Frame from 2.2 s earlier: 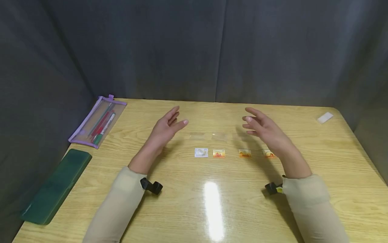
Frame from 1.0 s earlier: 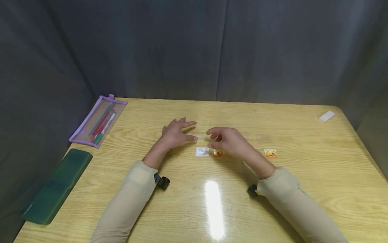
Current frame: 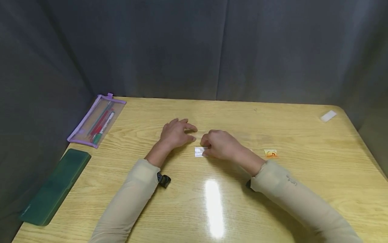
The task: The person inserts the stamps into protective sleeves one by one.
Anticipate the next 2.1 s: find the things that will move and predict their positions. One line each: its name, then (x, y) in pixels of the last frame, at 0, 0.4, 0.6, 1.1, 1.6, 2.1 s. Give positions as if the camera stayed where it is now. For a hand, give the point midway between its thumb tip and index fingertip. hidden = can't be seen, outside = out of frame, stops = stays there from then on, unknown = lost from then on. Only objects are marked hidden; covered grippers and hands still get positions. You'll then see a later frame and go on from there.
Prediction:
white postage stamp: (200, 152) (200, 152) (199, 151) (208, 130) (221, 114) (223, 109)
clear plastic stamp sleeve: (198, 135) (198, 134) (198, 136) (196, 120) (198, 118) (202, 110)
left hand: (197, 133) (195, 136) (194, 136) (196, 122) (198, 119) (200, 112)
right hand: (204, 149) (204, 150) (203, 148) (211, 131) (220, 118) (222, 112)

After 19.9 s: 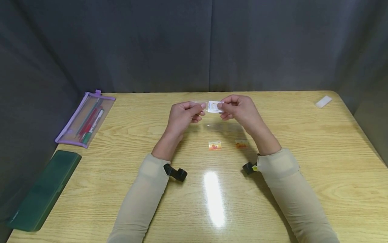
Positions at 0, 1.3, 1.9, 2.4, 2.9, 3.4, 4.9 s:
clear plastic stamp sleeve: (201, 107) (202, 107) (202, 108) (204, 108) (207, 108) (209, 110) (209, 105)

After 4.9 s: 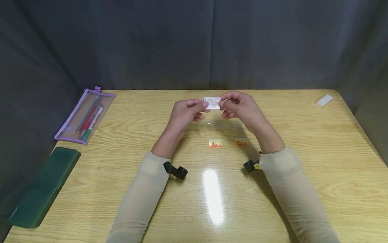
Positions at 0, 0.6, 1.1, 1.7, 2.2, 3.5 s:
white postage stamp: (212, 103) (212, 104) (211, 105) (210, 104) (213, 105) (189, 119)
clear plastic stamp sleeve: (210, 103) (210, 105) (210, 105) (210, 105) (212, 106) (189, 119)
left hand: (208, 104) (208, 105) (208, 106) (209, 106) (206, 103) (185, 117)
right hand: (220, 104) (219, 107) (219, 107) (217, 106) (218, 104) (196, 117)

